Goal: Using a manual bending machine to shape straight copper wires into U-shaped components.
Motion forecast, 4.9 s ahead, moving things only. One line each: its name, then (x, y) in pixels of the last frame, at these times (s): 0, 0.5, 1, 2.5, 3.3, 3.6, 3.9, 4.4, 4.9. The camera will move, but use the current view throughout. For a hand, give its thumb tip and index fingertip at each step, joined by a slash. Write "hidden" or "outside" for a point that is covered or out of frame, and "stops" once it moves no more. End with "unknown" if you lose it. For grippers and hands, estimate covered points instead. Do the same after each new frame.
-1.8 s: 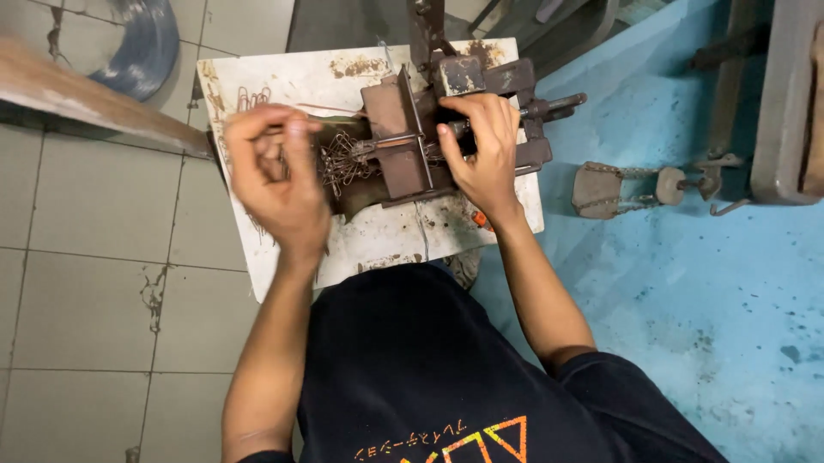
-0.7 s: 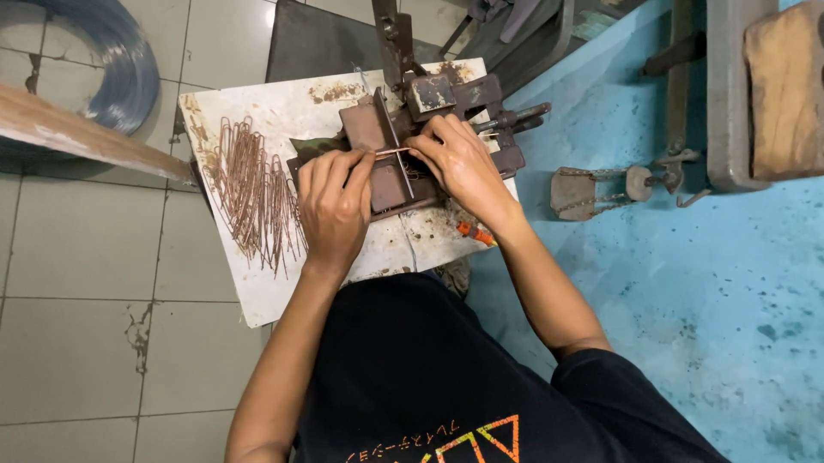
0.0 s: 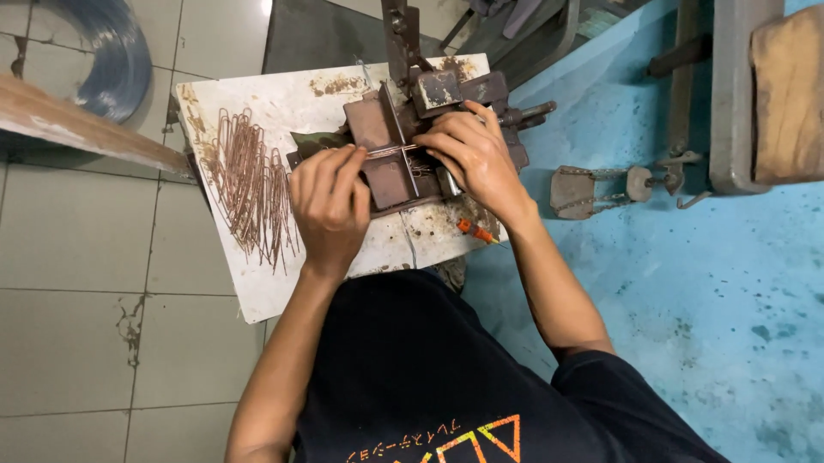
copper hairpin wire: (389, 150) (401, 148) (427, 145) (409, 149) (403, 150) (405, 151) hidden hidden hidden
metal crank handle with shaft: (521, 117) (521, 117) (521, 117) (532, 118) (519, 118) (519, 118) (521, 119) (539, 116) (545, 112)
left hand: (348, 171)/(360, 153) (375, 176)/(395, 140) (390, 193)/(419, 149) (409, 187)/(413, 131) (410, 188)/(411, 142) (410, 184)/(411, 141) (402, 182)/(421, 128) (391, 177)/(426, 129) (393, 179)/(427, 125)
right hand: (423, 147)/(421, 138) (408, 149)/(413, 145) (443, 165)/(454, 139) (550, 103)/(566, 94) (535, 104)/(539, 99) (534, 104)/(536, 99) (557, 120)/(536, 113) (550, 135)/(552, 133) (548, 108)/(550, 117)

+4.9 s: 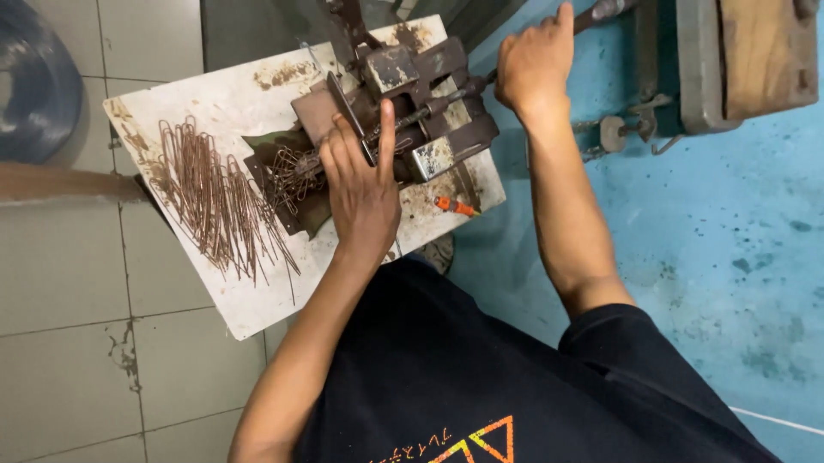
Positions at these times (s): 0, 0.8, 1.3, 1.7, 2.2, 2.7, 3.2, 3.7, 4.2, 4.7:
metal crank handle with shaft: (509, 72) (525, 52) (531, 60) (515, 55) (454, 47) (467, 102) (522, 65) (446, 57) (517, 114) (456, 46)
hinged metal clamp lever: (348, 18) (348, 18) (348, 18) outside (445, 130) (445, 139) (457, 140) (437, 138) (438, 148) (443, 150)
left hand: (360, 169)/(385, 108) (429, 106)/(402, 27) outside outside (524, 185)/(504, 201) (523, 198)/(500, 211) (536, 207)/(510, 213) (514, 204)/(492, 207) (516, 211)/(494, 214) (520, 212)/(500, 215)
right hand: (512, 66)/(515, 76) (567, 39)/outside (569, 43)/(575, 6) (562, 9)/outside outside (486, 152)/(482, 146) (599, 33)/(600, 34) (433, 22)/(433, 19) (571, 166)/(570, 158) outside

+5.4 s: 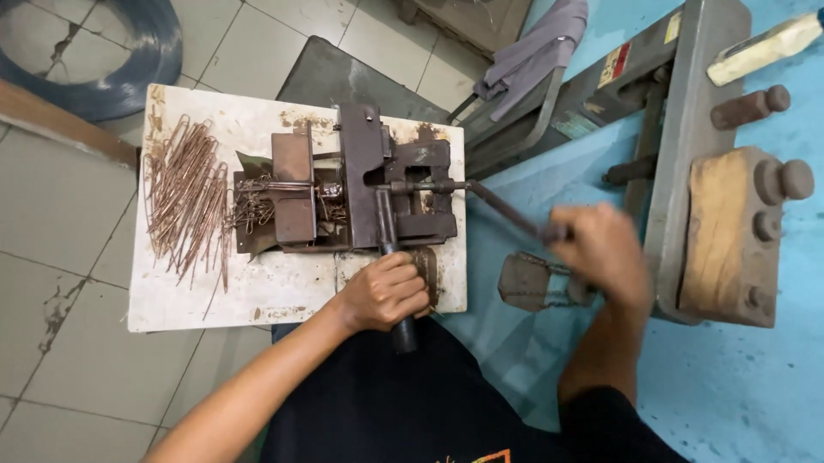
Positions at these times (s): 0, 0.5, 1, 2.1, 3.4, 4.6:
metal crank handle with shaft: (500, 207) (473, 182) (498, 203) (495, 209) (477, 220) (476, 195)
hinged metal clamp lever: (384, 212) (390, 210) (383, 208) (384, 208) (384, 208) outside
left hand: (432, 307)/(416, 303) (433, 303)/(424, 297) (433, 303)/(418, 298) (430, 304)/(414, 302) (431, 298)/(414, 296) (456, 10)/outside
right hand: (547, 246)/(554, 237) (458, 161)/(461, 159) (547, 253)/(562, 249) (540, 271)/(547, 259) (489, 291)/(499, 289) (469, 174)/(467, 194)

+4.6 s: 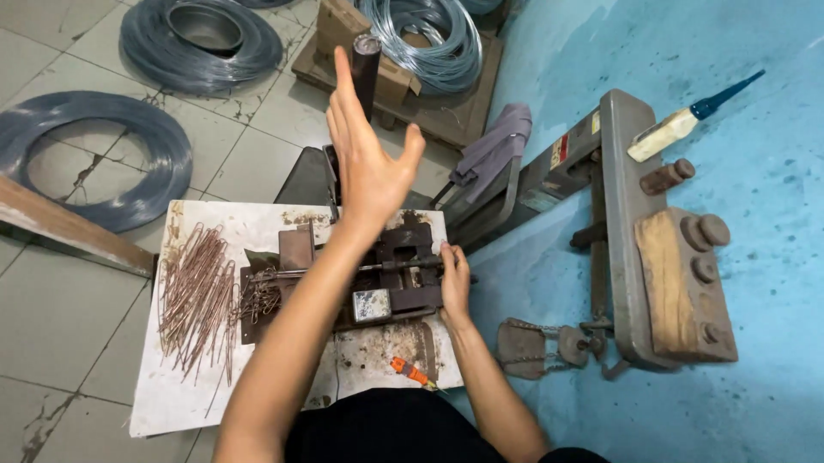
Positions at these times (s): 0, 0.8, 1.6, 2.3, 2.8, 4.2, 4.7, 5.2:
hinged metal clamp lever: (357, 122) (310, 171) stops
left hand: (413, 131)/(343, 62) (338, 309)/(345, 288) (311, 306)/(321, 293) (326, 269)/(323, 277) (330, 273)/(330, 267) (289, 281)/(305, 258) (282, 291)/(298, 253) (212, 284)/(225, 259)
right hand: (446, 247)/(447, 264) (366, 276)/(368, 262) (320, 280)/(326, 275) (469, 242)/(458, 260) (469, 235)/(464, 253) (339, 266)/(331, 260) (325, 272)/(321, 271) (325, 261)/(319, 253)

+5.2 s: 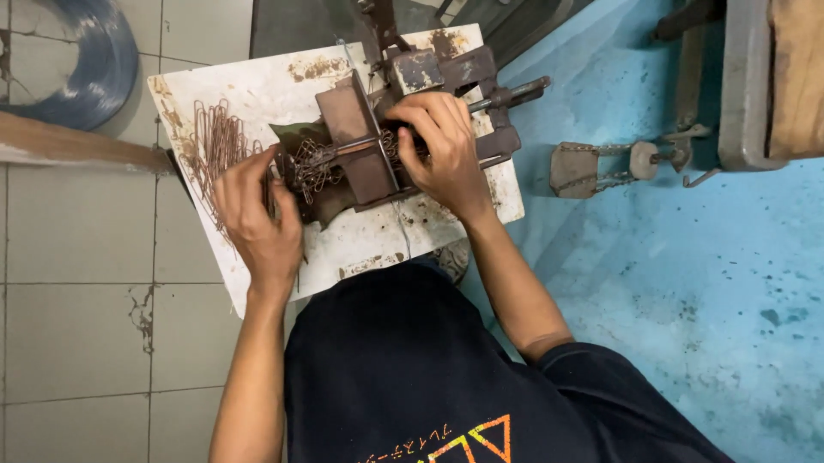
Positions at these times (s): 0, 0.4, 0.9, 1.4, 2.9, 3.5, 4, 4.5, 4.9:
tangle of bent copper wire pieces: (312, 166) (308, 156) (303, 163) (317, 163) (310, 149) (304, 149) (303, 149) (303, 151) hidden
left hand: (272, 182)/(274, 149) (333, 189)/(338, 171) (359, 134)/(350, 109) (338, 167)/(324, 149) (334, 177)/(333, 152) (343, 172)/(342, 193) (329, 147)/(341, 128) (350, 148)/(357, 143) (342, 172)/(342, 148)
right hand: (399, 128)/(387, 118) (410, 111)/(399, 110) (402, 111)/(399, 110) (401, 109)/(402, 109) (398, 111)/(399, 112) (398, 111)/(398, 112) (396, 110)/(397, 110) (397, 112)/(399, 113) (401, 110)/(404, 112)

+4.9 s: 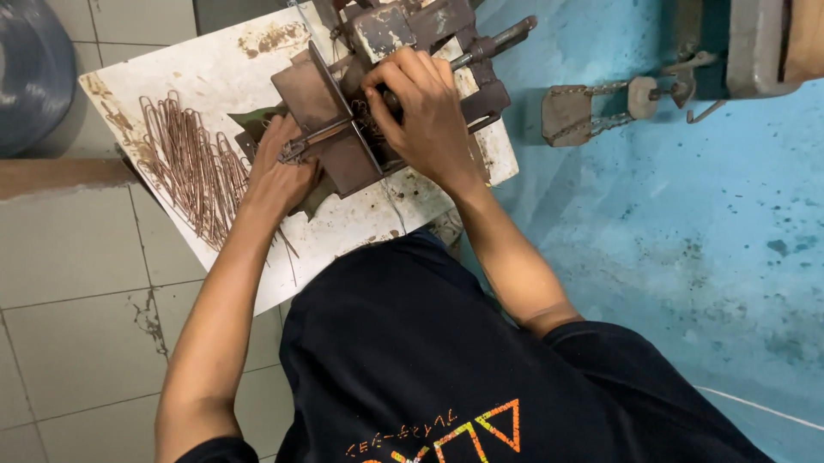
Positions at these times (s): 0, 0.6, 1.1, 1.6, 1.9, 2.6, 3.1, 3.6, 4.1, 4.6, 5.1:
tangle of bent copper wire pieces: hidden hidden hidden (253, 143) (252, 148) (272, 143) (287, 153) (275, 160) stops
pile of copper hairpin wires: (191, 167) (191, 167) (191, 167) (191, 167) (191, 167) (191, 167) (191, 167) (211, 169) (223, 177) (230, 178) (224, 174)
left hand: (316, 156)/(312, 127) (317, 167)/(290, 186) (288, 158)/(288, 136) (298, 176)/(297, 175) (281, 184)/(273, 193) (318, 153)/(315, 174) (277, 161)/(286, 148) (208, 183)/(192, 159) (187, 147)/(153, 131) (177, 141)/(170, 119) (180, 136)/(171, 126)
right hand: (368, 85)/(372, 86) (365, 84)/(371, 85) (373, 80)/(378, 84) (382, 75)/(386, 82) (387, 73)/(391, 79) (383, 74)/(386, 82) (369, 83)/(372, 82) (361, 90)/(364, 87) (358, 93)/(365, 87) (359, 92)/(365, 83) (356, 90)/(363, 80)

